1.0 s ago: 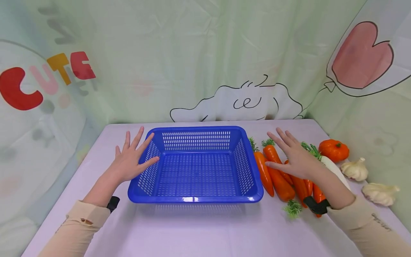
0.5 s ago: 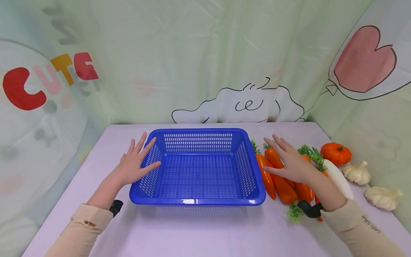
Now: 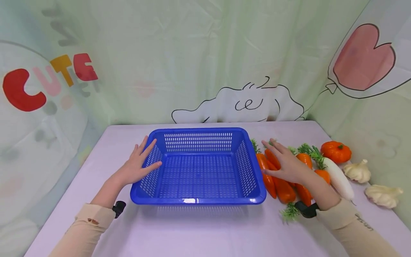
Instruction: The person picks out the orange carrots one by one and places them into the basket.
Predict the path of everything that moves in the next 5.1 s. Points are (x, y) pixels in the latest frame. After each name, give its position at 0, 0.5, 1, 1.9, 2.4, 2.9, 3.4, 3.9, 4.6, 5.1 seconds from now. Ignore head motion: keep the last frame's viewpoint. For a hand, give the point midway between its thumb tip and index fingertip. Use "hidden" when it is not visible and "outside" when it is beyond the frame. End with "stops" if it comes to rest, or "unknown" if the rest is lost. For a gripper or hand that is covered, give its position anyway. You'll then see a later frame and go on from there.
orange carrot with green top: (266, 174) (266, 174) (266, 174) (266, 174) (266, 172) (266, 167) (274, 161) (273, 155) (258, 146) (243, 145)
right hand: (272, 156) (268, 159) (268, 163) (266, 171) (266, 167) (268, 161) (275, 154) (275, 147) (259, 137) (244, 136)

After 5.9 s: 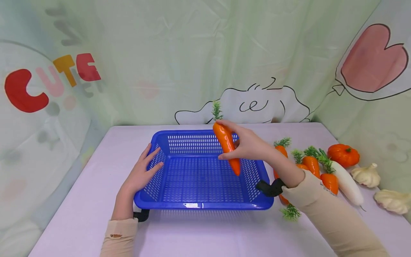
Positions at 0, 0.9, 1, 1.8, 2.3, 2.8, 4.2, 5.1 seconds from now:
orange carrot with green top: (227, 146) (206, 150) (204, 151) (190, 157) (183, 160) (179, 167) (169, 177) (170, 177)
right hand: (227, 139) (206, 145) (204, 146) (192, 151) (185, 155) (180, 161) (176, 169) (183, 169)

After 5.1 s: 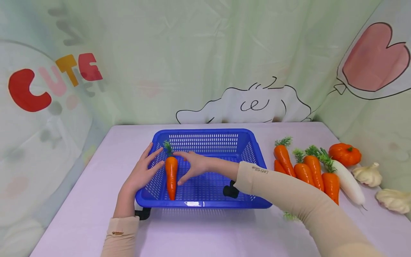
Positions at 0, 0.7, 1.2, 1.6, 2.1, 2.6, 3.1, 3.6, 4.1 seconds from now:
right hand: (185, 168) (198, 162) (218, 157) (235, 150) (262, 150) (284, 148) (291, 147) (293, 153) (293, 157)

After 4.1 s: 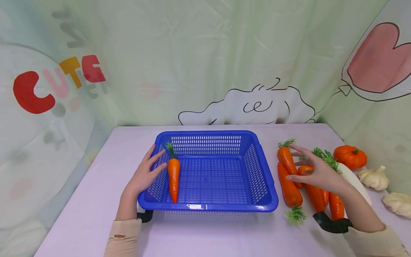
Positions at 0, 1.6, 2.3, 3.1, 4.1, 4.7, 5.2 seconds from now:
thick orange carrot with green top: (289, 187) (287, 186) (285, 186) (288, 183) (290, 164) (277, 152) (262, 142)
right hand: (297, 159) (290, 178) (286, 186) (290, 183) (291, 161) (279, 150) (263, 141)

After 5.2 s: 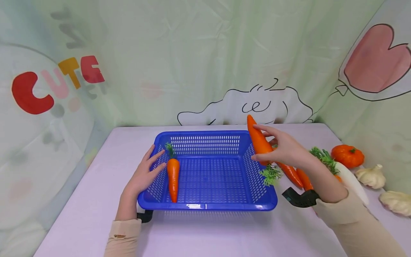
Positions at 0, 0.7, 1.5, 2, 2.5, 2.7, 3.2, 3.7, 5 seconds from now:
thick orange carrot with green top: (259, 142) (233, 141) (212, 144) (200, 150) (198, 160) (195, 160) (192, 162) (194, 174) (188, 178)
right hand: (262, 141) (236, 140) (214, 144) (205, 151) (204, 161) (204, 162) (206, 164) (213, 172) (205, 166)

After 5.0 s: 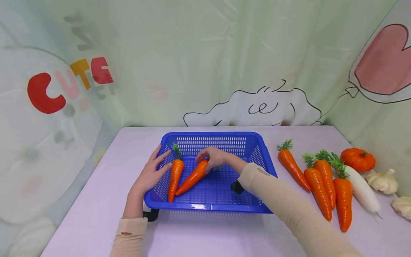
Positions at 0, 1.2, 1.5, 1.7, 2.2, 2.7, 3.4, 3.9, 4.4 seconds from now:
right hand: (210, 167) (195, 165) (198, 164) (203, 169) (200, 171) (201, 162) (216, 153) (240, 151) (266, 149)

